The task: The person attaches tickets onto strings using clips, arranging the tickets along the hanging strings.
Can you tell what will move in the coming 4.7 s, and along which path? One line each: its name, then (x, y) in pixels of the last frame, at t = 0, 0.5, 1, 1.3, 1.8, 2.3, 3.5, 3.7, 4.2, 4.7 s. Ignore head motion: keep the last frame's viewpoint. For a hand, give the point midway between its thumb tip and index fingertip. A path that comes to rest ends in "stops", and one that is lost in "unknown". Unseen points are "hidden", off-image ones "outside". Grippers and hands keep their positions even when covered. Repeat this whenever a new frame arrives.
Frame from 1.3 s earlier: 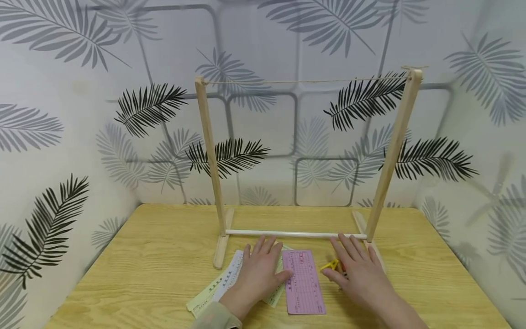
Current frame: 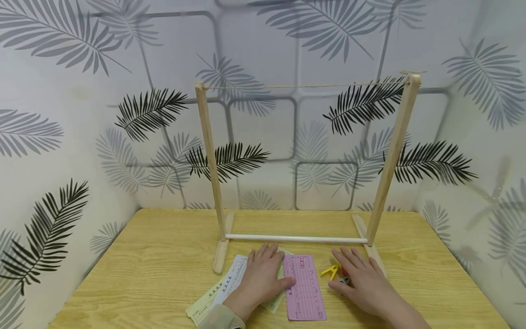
pink ticket: (304, 288) (304, 288) (305, 287) (303, 285) (296, 278) (295, 273) (292, 264) (291, 262) stops
yellow clip: (331, 271) (331, 271) (331, 271) (331, 271) (331, 271) (331, 271) (330, 271) (329, 271) (328, 271) (326, 261)
left hand: (289, 259) (290, 261) (291, 266) (290, 263) (286, 255) (287, 247) (283, 242) (281, 241) stops

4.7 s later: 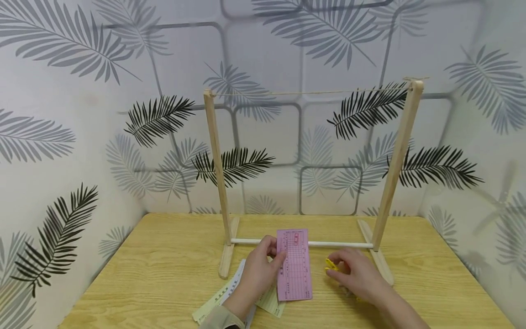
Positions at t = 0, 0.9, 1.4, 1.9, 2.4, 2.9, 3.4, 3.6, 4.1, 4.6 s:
pink ticket: (293, 264) (287, 253) (279, 243) (261, 220) (252, 200) (245, 187) (246, 172) (246, 165) (243, 156) (244, 153)
yellow clip: (331, 265) (331, 257) (326, 244) (317, 216) (302, 185) (290, 162) (281, 127) (276, 120) (264, 104) (253, 88)
left hand: (284, 243) (278, 234) (269, 225) (253, 212) (242, 193) (235, 176) (235, 160) (234, 154) (230, 146) (229, 141)
right hand: (323, 259) (324, 246) (319, 233) (312, 208) (298, 179) (287, 157) (280, 125) (273, 118) (263, 102) (252, 87)

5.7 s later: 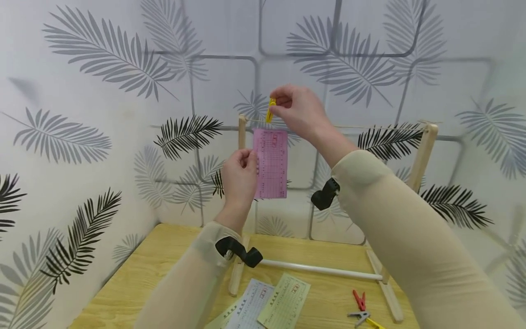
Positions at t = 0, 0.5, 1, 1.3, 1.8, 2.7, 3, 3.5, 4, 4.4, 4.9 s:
yellow clip: (270, 111) (270, 115) (270, 118) (271, 121) stops
left hand: (258, 154) (260, 155) (261, 155) (261, 154) (261, 154) (261, 154) (261, 156) (261, 164) (256, 173) (252, 186) (252, 195)
right hand: (271, 108) (270, 111) (270, 115) (271, 117) (272, 118) (272, 119) (272, 119) (277, 120) (282, 124) (290, 134) (306, 149)

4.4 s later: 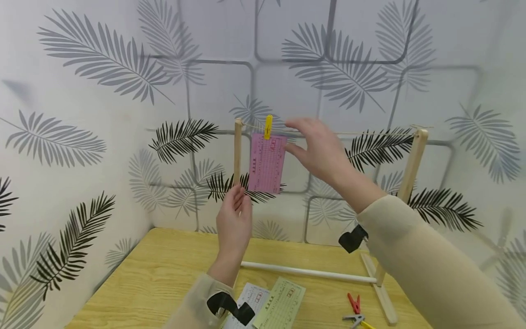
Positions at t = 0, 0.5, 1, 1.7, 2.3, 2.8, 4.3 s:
left hand: (248, 189) (248, 198) (247, 208) (258, 227) (278, 253) (285, 271) (283, 291)
right hand: (285, 138) (301, 153) (307, 177) (319, 219) (331, 251) (338, 272) (346, 293)

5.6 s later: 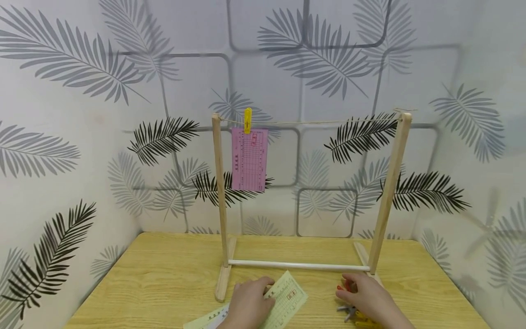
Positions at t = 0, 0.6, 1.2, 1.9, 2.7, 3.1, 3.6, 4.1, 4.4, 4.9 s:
light green ticket: (282, 302) (279, 297) (278, 295) (278, 291) (279, 282) stops
left hand: (277, 281) (274, 275) (274, 272) (273, 270) (272, 267) stops

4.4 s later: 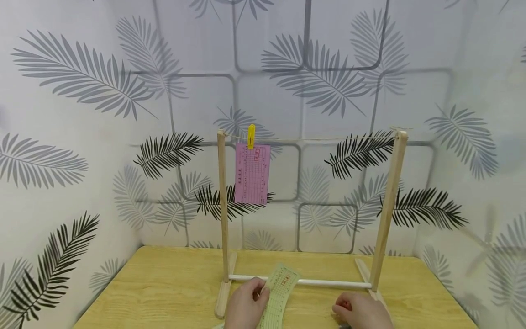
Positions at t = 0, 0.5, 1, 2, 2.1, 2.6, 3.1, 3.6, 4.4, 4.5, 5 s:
light green ticket: (278, 297) (277, 297) (277, 297) (276, 296) (276, 296) (276, 296) (276, 295) (276, 294) (273, 270) (275, 267) (278, 248)
red clip: (345, 304) (343, 306) (341, 306) (340, 309) (339, 309) (335, 307) (336, 295) (337, 290) (332, 254) (331, 249) (327, 218)
left hand: (271, 279) (272, 278) (272, 279) (270, 278) (270, 278) (270, 278) (270, 277) (270, 276) (267, 255) (267, 252) (270, 236)
right hand: (329, 298) (328, 295) (327, 299) (336, 305) (337, 305) (332, 297) (331, 283) (330, 273) (329, 243) (330, 240) (331, 213)

